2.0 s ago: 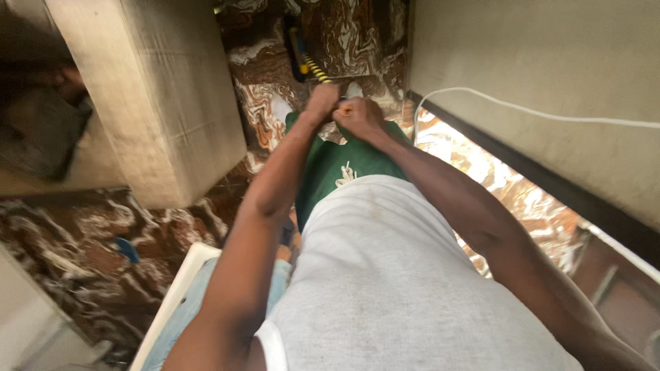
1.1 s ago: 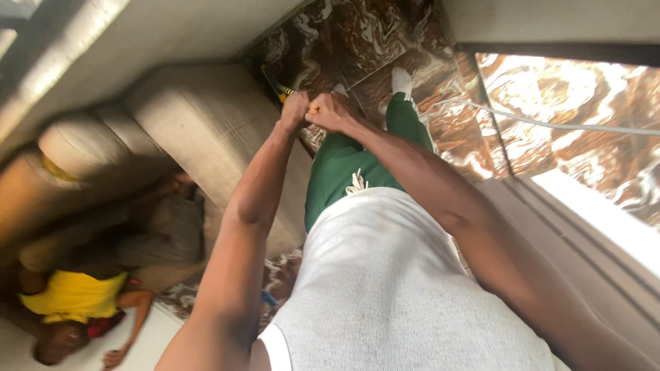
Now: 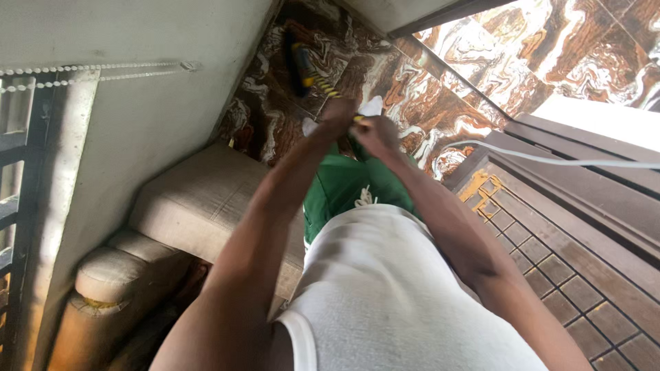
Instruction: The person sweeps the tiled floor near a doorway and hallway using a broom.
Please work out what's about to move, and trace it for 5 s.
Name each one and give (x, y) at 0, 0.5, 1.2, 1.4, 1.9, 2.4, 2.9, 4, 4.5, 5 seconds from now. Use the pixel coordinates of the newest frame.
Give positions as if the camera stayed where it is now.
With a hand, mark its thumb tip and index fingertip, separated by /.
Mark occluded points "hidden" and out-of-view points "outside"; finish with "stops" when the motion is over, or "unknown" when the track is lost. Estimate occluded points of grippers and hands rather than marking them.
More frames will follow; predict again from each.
blue and yellow broom with striped handle: (322, 85) (358, 71) (385, 81) (399, 93) (406, 123) (463, 171) (406, 201) (420, 145) (390, 208) (423, 180)
left hand: (357, 114)/(353, 108) (382, 117)/(381, 114) (383, 138)/(389, 133) (378, 150)/(383, 145) (398, 158)/(399, 154) (414, 205)/(415, 201) (347, 198)/(349, 201) (386, 122)/(388, 129) (353, 181)/(357, 183) (380, 162)/(383, 166)
right hand: (352, 129)/(358, 126) (392, 133)/(396, 133) (387, 142)/(386, 152) (377, 158)/(377, 165) (409, 172)/(404, 181) (430, 220)/(418, 217) (359, 215)/(352, 209) (399, 120)/(393, 120) (373, 190)/(369, 193) (387, 181)/(387, 181)

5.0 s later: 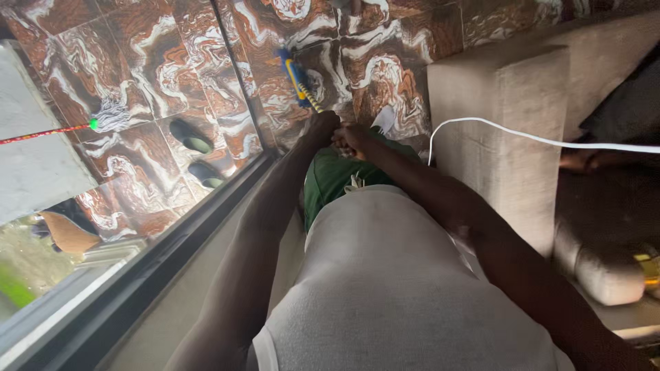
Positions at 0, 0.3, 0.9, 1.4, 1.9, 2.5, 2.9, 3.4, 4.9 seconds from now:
blue and yellow broom with striped handle: (307, 95) (342, 77) (388, 48) (270, 62) (287, 27) (207, 57) (223, 20) (185, 4) (188, 70)
left hand: (332, 135)/(331, 129) (379, 123)/(381, 115) (394, 95)/(396, 84) (308, 98)/(304, 89) (325, 74)/(325, 65) (260, 75)/(258, 73) (274, 44)/(273, 42) (242, 6)/(239, 7) (224, 60)/(207, 53)
right hand: (333, 137)/(335, 134) (381, 121)/(384, 117) (386, 91)/(394, 91) (297, 95)/(302, 94) (305, 83)/(311, 77) (242, 79)/(247, 74) (254, 52)/(259, 46) (217, 2)/outside (209, 44)/(215, 42)

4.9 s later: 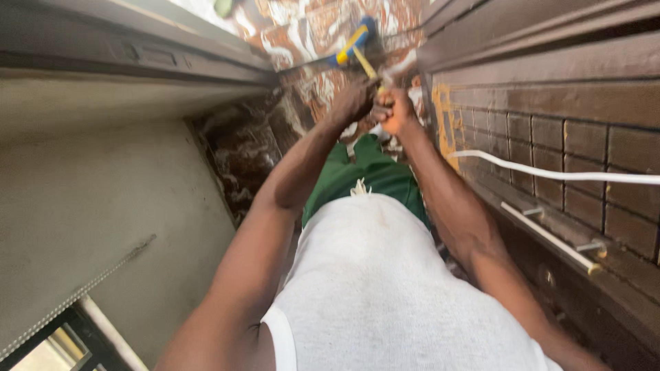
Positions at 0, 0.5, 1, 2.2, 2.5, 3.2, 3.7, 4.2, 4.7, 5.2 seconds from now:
blue and yellow broom with striped handle: (363, 62) (328, 91) (333, 130) (316, 96) (305, 76) (273, 93) (272, 89) (268, 46) (257, 62) outside
left hand: (371, 101)/(378, 82) (359, 134)/(352, 113) (357, 146)/(350, 141) (353, 130)/(351, 121) (346, 123)/(342, 115) (318, 117)/(317, 113) (323, 118)/(322, 118) (311, 98)/(309, 93) (305, 89)/(302, 85) (316, 51)/(315, 47)
right hand: (385, 91)/(386, 97) (367, 164)/(364, 139) (355, 157)/(353, 168) (350, 144)/(350, 151) (343, 138)/(331, 134) (311, 118)/(309, 116) (309, 122)/(308, 125) (305, 115)/(302, 119) (293, 89)/(291, 90) (303, 76)/(300, 75)

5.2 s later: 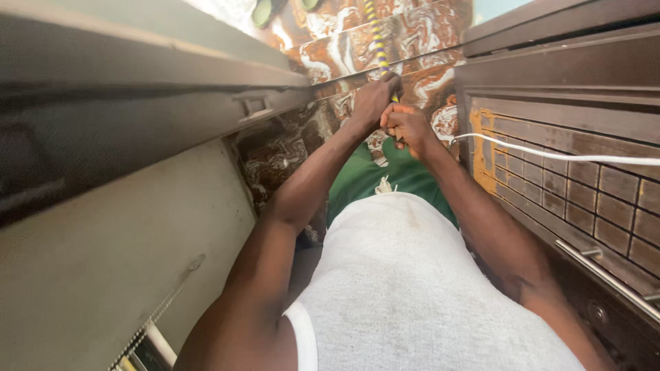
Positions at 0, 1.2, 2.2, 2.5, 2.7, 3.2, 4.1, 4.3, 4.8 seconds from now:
blue and yellow broom with striped handle: (378, 43) outside outside outside outside outside outside outside outside
left hand: (399, 96)/(398, 91) (489, 56)/(486, 49) (397, 28)/(415, 19) (403, 17)/(410, 10) (410, 6)/(419, 2) outside outside outside outside
right hand: (390, 124)/(387, 123) (493, 68)/(488, 59) outside outside outside (427, 6)/(415, 11) (403, 29)/(392, 43) (423, 34)/(411, 47) outside/(410, 8)

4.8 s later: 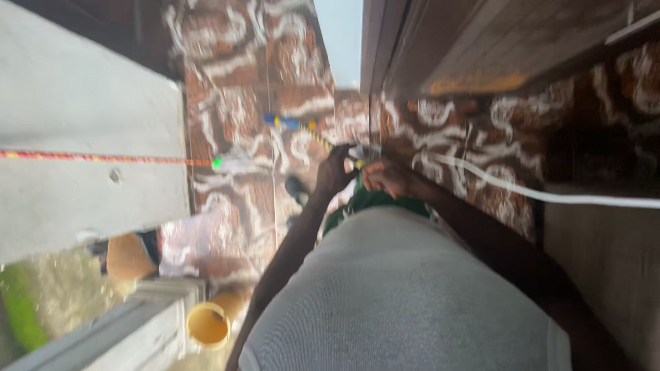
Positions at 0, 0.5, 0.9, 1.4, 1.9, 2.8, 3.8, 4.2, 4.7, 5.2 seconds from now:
blue and yellow broom with striped handle: (320, 138) (367, 122) (365, 135) (346, 137) (410, 93) (354, 84) (348, 80) (321, 85) (302, 96) (346, 85)
left hand: (359, 169)/(355, 145) (383, 164)/(385, 149) (360, 173)/(359, 164) (389, 140)/(384, 135) (433, 120)/(428, 112) (375, 117)/(375, 108) (351, 111)/(355, 93) (340, 115)/(339, 110) (339, 123)/(336, 116) (364, 126)/(363, 118)
right hand: (368, 179)/(371, 190) (378, 164)/(376, 167) (349, 165)/(348, 170) (397, 136)/(394, 139) (430, 115)/(430, 121) (368, 106)/(365, 112) (337, 109)/(336, 114) (328, 128)/(328, 131) (335, 124)/(335, 126) (350, 118)/(355, 128)

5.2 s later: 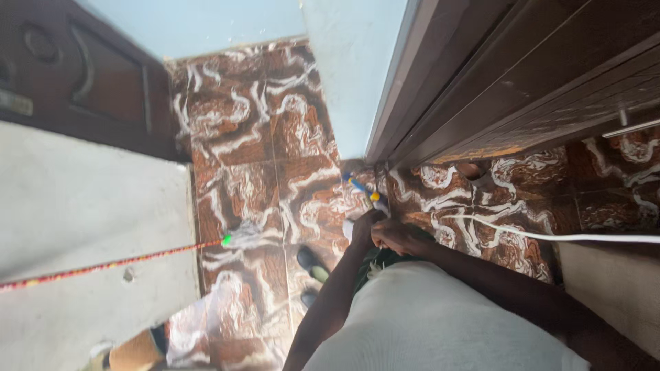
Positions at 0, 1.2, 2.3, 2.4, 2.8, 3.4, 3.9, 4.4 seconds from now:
blue and yellow broom with striped handle: (366, 196) (440, 216) (434, 218) (438, 212) (416, 198) (391, 256) (379, 232) (363, 259)
left hand: (385, 228)/(383, 219) (467, 239)/(463, 234) (471, 231)/(469, 228) (471, 227)/(468, 225) (444, 219)/(439, 204) (443, 241)/(441, 239) (399, 260)/(405, 248) (394, 283)/(393, 273)
right hand: (377, 234)/(383, 244) (467, 239)/(474, 248) (503, 241)/(506, 238) (503, 237)/(504, 233) (447, 214)/(450, 215) (461, 246)/(463, 239) (405, 278)/(409, 267) (391, 292)/(391, 292)

